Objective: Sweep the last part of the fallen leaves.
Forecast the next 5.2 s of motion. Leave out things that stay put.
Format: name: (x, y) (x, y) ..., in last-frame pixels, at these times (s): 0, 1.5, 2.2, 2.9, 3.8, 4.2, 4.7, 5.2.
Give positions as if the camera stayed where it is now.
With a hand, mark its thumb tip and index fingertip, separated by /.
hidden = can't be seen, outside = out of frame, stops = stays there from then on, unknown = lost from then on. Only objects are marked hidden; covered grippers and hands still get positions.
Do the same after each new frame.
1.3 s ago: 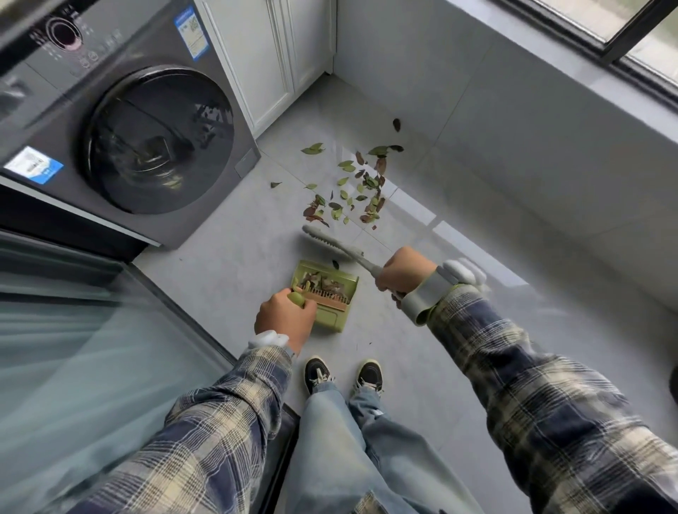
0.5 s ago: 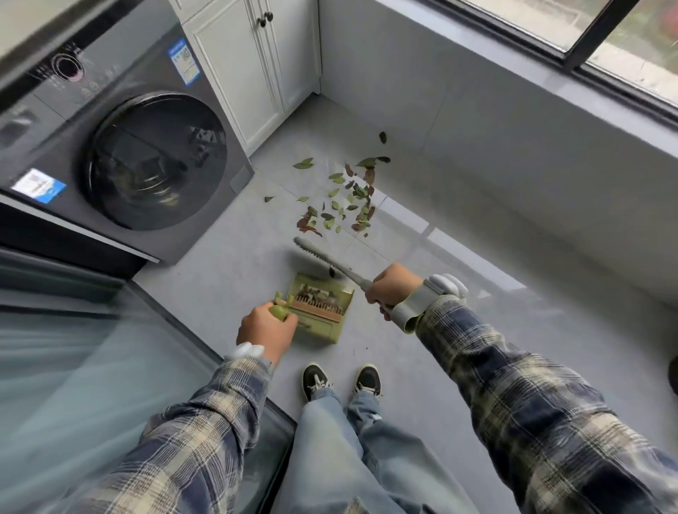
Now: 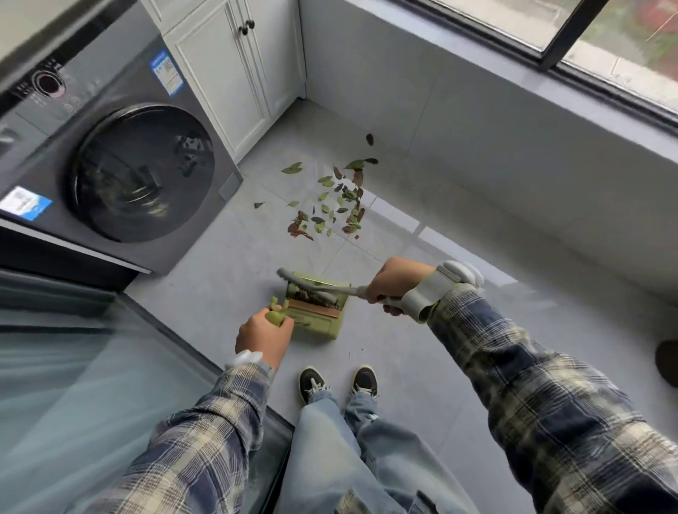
green long-handled dustpan: (315, 307) (217, 198) (228, 182) (228, 182) (227, 184) stops
grey-green broom: (323, 287) (232, 146) (234, 136) (240, 143) (226, 148) (246, 129) (225, 147) (244, 150)
pile of fallen leaves: (336, 200) (287, 147) (284, 132) (282, 129) (269, 120) (270, 121) (283, 134) (299, 153)
left hand: (284, 318)/(284, 320) (192, 200)/(190, 209) (207, 188)/(206, 191) (207, 187)/(205, 193) (207, 190)/(203, 196) stops
right hand: (371, 297)/(377, 301) (253, 183)/(259, 184) (260, 165)/(261, 170) (267, 166)/(271, 170) (259, 169)/(261, 177) (258, 167)/(261, 171) (258, 173)/(257, 172) (267, 186)/(265, 183)

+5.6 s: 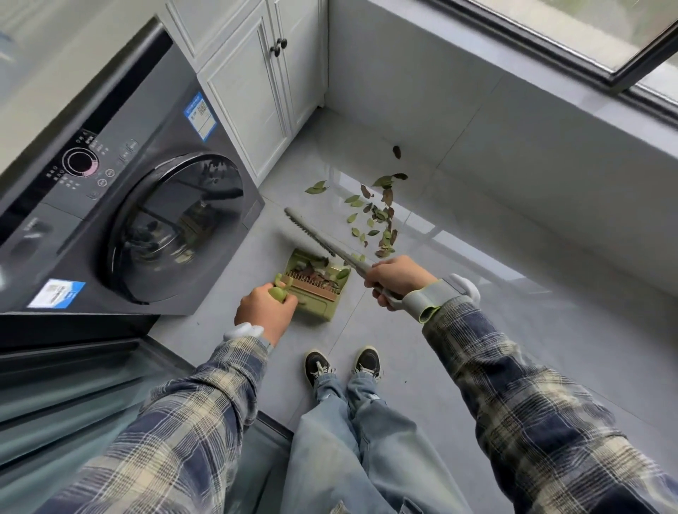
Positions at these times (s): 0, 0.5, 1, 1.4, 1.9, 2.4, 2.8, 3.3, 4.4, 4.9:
green long-handled dustpan: (315, 286) (335, 294) (344, 290) (347, 289) (323, 306) (310, 314) (294, 323) (319, 306) (396, 265) (396, 265)
grey-green broom: (331, 246) (359, 272) (370, 241) (374, 261) (351, 265) (335, 265) (322, 283) (357, 264) (420, 236) (423, 227)
pile of fallen leaves: (373, 212) (380, 212) (380, 212) (380, 212) (380, 212) (380, 212) (380, 212) (380, 212) (399, 199) (401, 201)
left hand: (289, 295)/(284, 300) (313, 305)/(308, 308) (322, 304)/(316, 306) (316, 305)/(313, 311) (291, 328)/(291, 325) (277, 342)/(276, 344) (265, 350)/(266, 354) (297, 328)/(295, 331) (382, 268)/(375, 272) (382, 266)/(373, 272)
right hand: (371, 285)/(367, 284) (391, 311)/(391, 311) (396, 292)/(394, 294) (407, 296)/(406, 298) (374, 311)/(381, 312) (363, 315)/(364, 314) (356, 327)/(361, 326) (400, 306)/(400, 309) (447, 289)/(441, 290) (444, 278)/(441, 278)

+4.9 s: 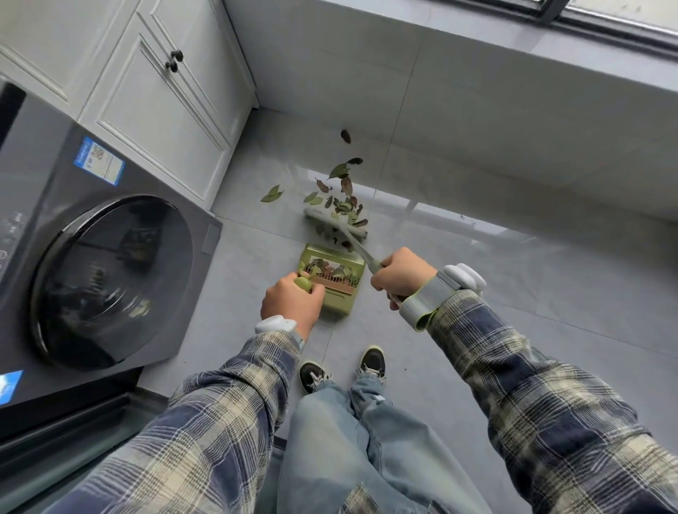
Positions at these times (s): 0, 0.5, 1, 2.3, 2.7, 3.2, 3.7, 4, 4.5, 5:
green long-handled dustpan: (331, 280) (327, 280) (328, 278) (329, 280) (325, 280) (330, 280) (328, 281) (333, 291) (320, 312) (275, 350)
grey-green broom: (347, 233) (341, 242) (344, 236) (346, 244) (348, 209) (345, 249) (343, 252) (349, 269) (344, 257) (290, 272)
pile of fallen leaves: (338, 199) (336, 199) (338, 197) (335, 192) (334, 192) (338, 189) stops
left hand: (314, 285)/(307, 293) (314, 284)/(310, 286) (314, 281)/(310, 284) (314, 282)/(309, 284) (316, 281)/(310, 288) (314, 281)/(308, 288) (312, 281)/(305, 290) (314, 286)/(307, 296) (287, 330)/(287, 325) (240, 377)/(242, 367)
right hand: (381, 284)/(381, 282) (385, 274)/(388, 275) (381, 284)/(381, 282) (398, 265)/(402, 271) (373, 263)/(374, 265) (393, 260)/(398, 261) (385, 282)/(387, 281) (406, 282)/(409, 283) (382, 303)/(388, 300) (322, 321)/(329, 313)

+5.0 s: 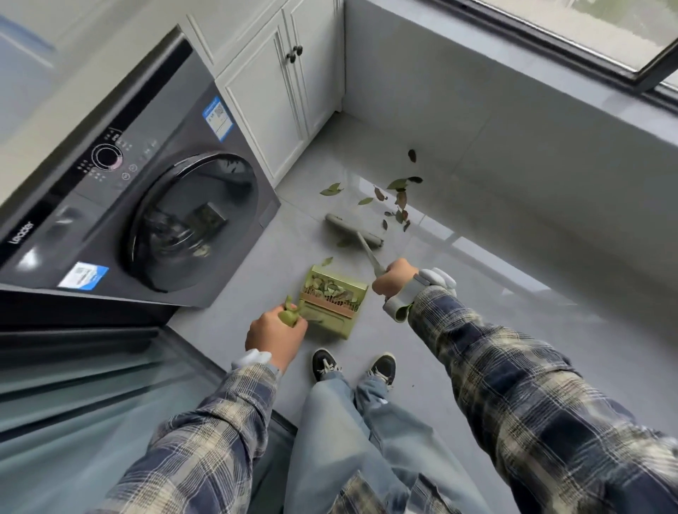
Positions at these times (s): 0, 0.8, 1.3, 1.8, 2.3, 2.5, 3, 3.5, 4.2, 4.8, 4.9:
green long-handled dustpan: (331, 303) (320, 285) (302, 236) (306, 161) (295, 134) (286, 131) (280, 130) (290, 144) (312, 154) (337, 164) (345, 166)
grey-green broom: (361, 241) (339, 262) (324, 188) (329, 120) (321, 98) (306, 98) (310, 104) (301, 112) (331, 141) (379, 120) (391, 123)
left hand: (297, 315)/(298, 310) (295, 296)/(295, 305) (270, 236)/(274, 240) (278, 162)/(280, 167) (276, 143)/(275, 149) (271, 137)/(270, 143) (274, 141)/(273, 144) (274, 148)/(278, 151) (294, 160)/(290, 163) (318, 161)/(317, 165) (326, 162)/(324, 166)
right hand: (378, 289)/(384, 286) (395, 281)/(395, 283) (364, 229)/(364, 232) (343, 154)/(348, 160) (324, 137)/(331, 146) (321, 131)/(325, 137) (320, 152)/(326, 153) (343, 137)/(342, 137) (358, 178)/(358, 185) (390, 173)/(388, 181) (395, 175)/(395, 181)

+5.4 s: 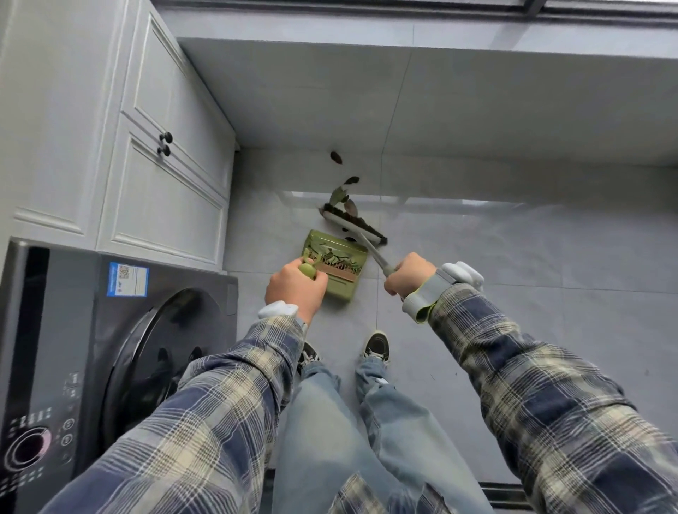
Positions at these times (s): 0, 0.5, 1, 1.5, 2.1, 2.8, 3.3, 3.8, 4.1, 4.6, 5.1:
green long-handled dustpan: (334, 265) (337, 260) (337, 259) (336, 255) (337, 254) (334, 257) (335, 255) (339, 258) (339, 263) (342, 276) (344, 284)
grey-green broom: (361, 235) (362, 201) (357, 234) (352, 173) (358, 230) (356, 220) (354, 199) (358, 221) (356, 237) (367, 225) (365, 277)
pile of fallen leaves: (343, 201) (351, 200) (351, 186) (348, 181) (351, 181) (341, 180) (334, 232) (342, 241) (341, 248) (346, 265) (357, 261)
right hand: (389, 285)/(393, 287) (400, 257)/(400, 258) (406, 264)/(407, 265) (397, 232)/(393, 232) (421, 238)/(426, 241) (405, 254)/(403, 254) (393, 248)/(396, 247) (409, 244)/(411, 244) (397, 277)/(395, 274) (419, 270)/(419, 272) (418, 305)/(418, 303)

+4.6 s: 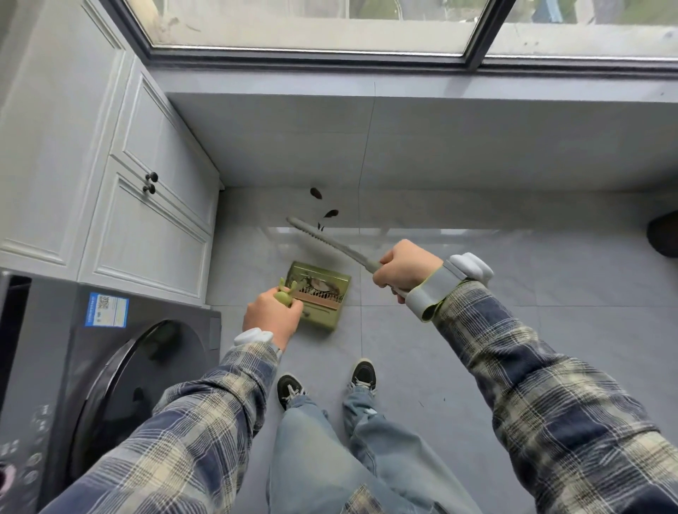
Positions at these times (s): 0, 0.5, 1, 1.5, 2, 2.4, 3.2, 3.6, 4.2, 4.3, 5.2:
green long-handled dustpan: (316, 295) (318, 302) (337, 288) (318, 228) (309, 191) (310, 176) (318, 181) (315, 181) (313, 185) (314, 188) (331, 189)
grey-green broom: (334, 244) (335, 293) (372, 247) (331, 184) (324, 128) (326, 146) (333, 132) (325, 151) (320, 155) (320, 165) (350, 150)
pile of fallen leaves: (319, 284) (328, 279) (338, 274) (319, 219) (311, 180) (313, 166) (322, 170) (317, 171) (314, 174) (316, 179) (336, 178)
left hand: (294, 300)/(290, 302) (292, 301)/(290, 300) (302, 283)/(300, 285) (287, 230)/(288, 235) (292, 204)/(291, 209) (296, 188)/(295, 192) (299, 187)/(296, 192) (298, 186)/(296, 191) (299, 187)/(297, 192) (298, 188)/(298, 192) (308, 180)/(311, 179)
right hand: (383, 282)/(383, 285) (385, 316)/(385, 315) (423, 271)/(429, 268) (366, 221)/(372, 225) (353, 160)/(363, 167) (357, 195)/(359, 192) (385, 155)/(380, 157) (374, 183)/(374, 181) (367, 183)/(366, 179) (369, 192)/(368, 191) (402, 181)/(406, 185)

